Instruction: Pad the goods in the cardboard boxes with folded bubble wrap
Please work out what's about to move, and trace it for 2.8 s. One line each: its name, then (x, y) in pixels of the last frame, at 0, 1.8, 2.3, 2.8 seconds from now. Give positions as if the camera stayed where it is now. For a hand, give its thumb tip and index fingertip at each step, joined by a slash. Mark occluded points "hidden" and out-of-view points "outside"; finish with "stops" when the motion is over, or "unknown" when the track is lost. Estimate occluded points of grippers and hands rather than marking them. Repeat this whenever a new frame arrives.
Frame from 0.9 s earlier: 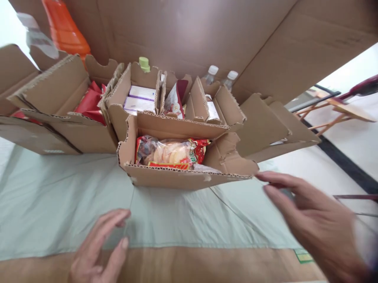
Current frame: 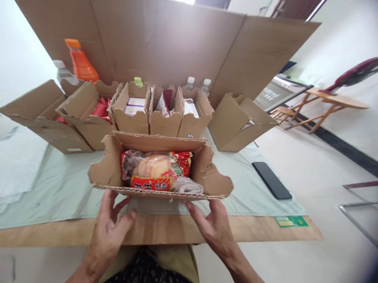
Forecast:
cardboard box with red snack bag: (161, 169) (242, 154) (226, 131) (223, 129)
left hand: (133, 202)/(121, 179) (199, 199)/(205, 177) (198, 197)/(205, 181) (198, 198)/(207, 186)
right hand: (190, 198)/(191, 190) (227, 182)/(269, 172) (215, 153)/(242, 143) (208, 159)/(210, 149)

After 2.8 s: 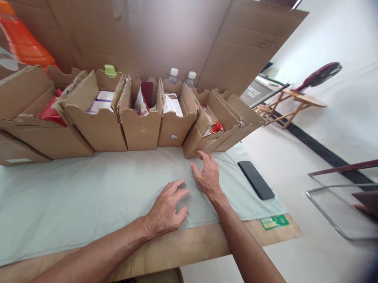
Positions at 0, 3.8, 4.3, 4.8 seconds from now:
cardboard box with white carton: (176, 116) (124, 146) (108, 151) (108, 151)
left hand: (182, 208)/(191, 194) (90, 196)/(74, 168) outside outside

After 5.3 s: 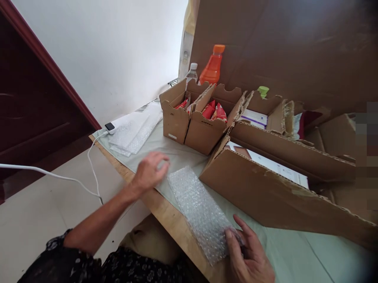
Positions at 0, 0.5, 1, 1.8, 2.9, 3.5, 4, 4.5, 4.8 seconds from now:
bubble wrap piece: (200, 212) (211, 226) outside outside outside outside outside outside outside
left hand: (166, 165)/(169, 164) (186, 194)/(189, 190) (203, 220)/(212, 216) outside outside outside outside outside outside
right hand: (225, 227)/(230, 216) (245, 245)/(241, 228) outside outside outside outside outside outside outside

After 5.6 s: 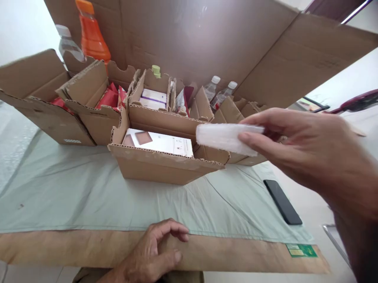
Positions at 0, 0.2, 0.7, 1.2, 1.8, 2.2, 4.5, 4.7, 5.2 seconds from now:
cardboard box with white carton: (165, 151) (165, 151) (165, 151) (165, 151) (166, 149) (196, 180) (251, 191) (248, 183) (244, 170)
bubble wrap piece: (227, 138) (207, 148) (198, 153) (199, 156) (199, 156) (199, 156) hidden hidden hidden
left hand: (179, 256)/(186, 235) (178, 265)/(186, 243) (178, 266)/(189, 245) (179, 269)/(187, 250) (136, 174)/(119, 147) (153, 213)/(142, 182) (200, 181)/(193, 148) (205, 193)/(199, 162) (210, 198)/(205, 165)
right hand: (244, 132)/(240, 131) (216, 141)/(216, 147) (203, 151)/(204, 158) (215, 140)/(212, 143) (195, 180)/(195, 167) (220, 216)/(216, 208) (233, 217)/(268, 205) (224, 211)/(271, 208) (220, 208)/(263, 200)

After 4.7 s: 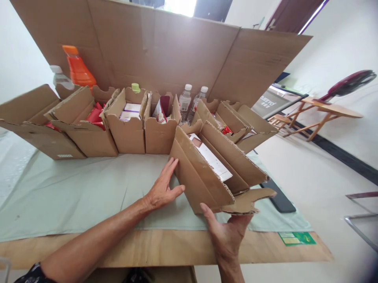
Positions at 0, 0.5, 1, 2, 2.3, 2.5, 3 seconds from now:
cardboard box with white carton: (211, 169) (204, 157) (199, 148) (187, 121) stops
cardboard box with maroon and white pouch: (161, 123) (161, 123) (161, 123) (161, 123) (161, 123) (161, 122) (183, 177)
left hand: (183, 186)/(178, 159) (186, 189)/(182, 161) (186, 189)/(182, 158) (177, 185)/(177, 162) (174, 177)/(175, 165) (163, 165)/(161, 156) (119, 188)/(113, 173)
right hand: (202, 201)/(243, 191) (196, 198)/(231, 184) (193, 188)/(219, 172) (183, 164)/(185, 148) (164, 137)/(165, 116) (160, 127)/(160, 123) (217, 224)/(207, 214)

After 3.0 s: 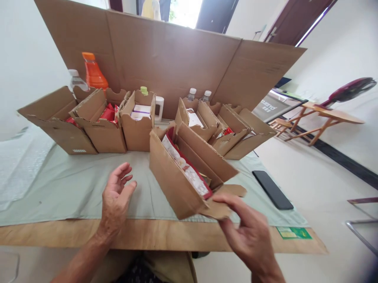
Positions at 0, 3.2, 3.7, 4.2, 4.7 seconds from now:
cardboard box with maroon and white pouch: (190, 171) hidden (167, 155) stops
bubble wrap piece: hidden (19, 159) (4, 163) outside outside
left hand: (134, 179)/(127, 166) (28, 183)/(32, 174) outside outside (105, 247)/(87, 271)

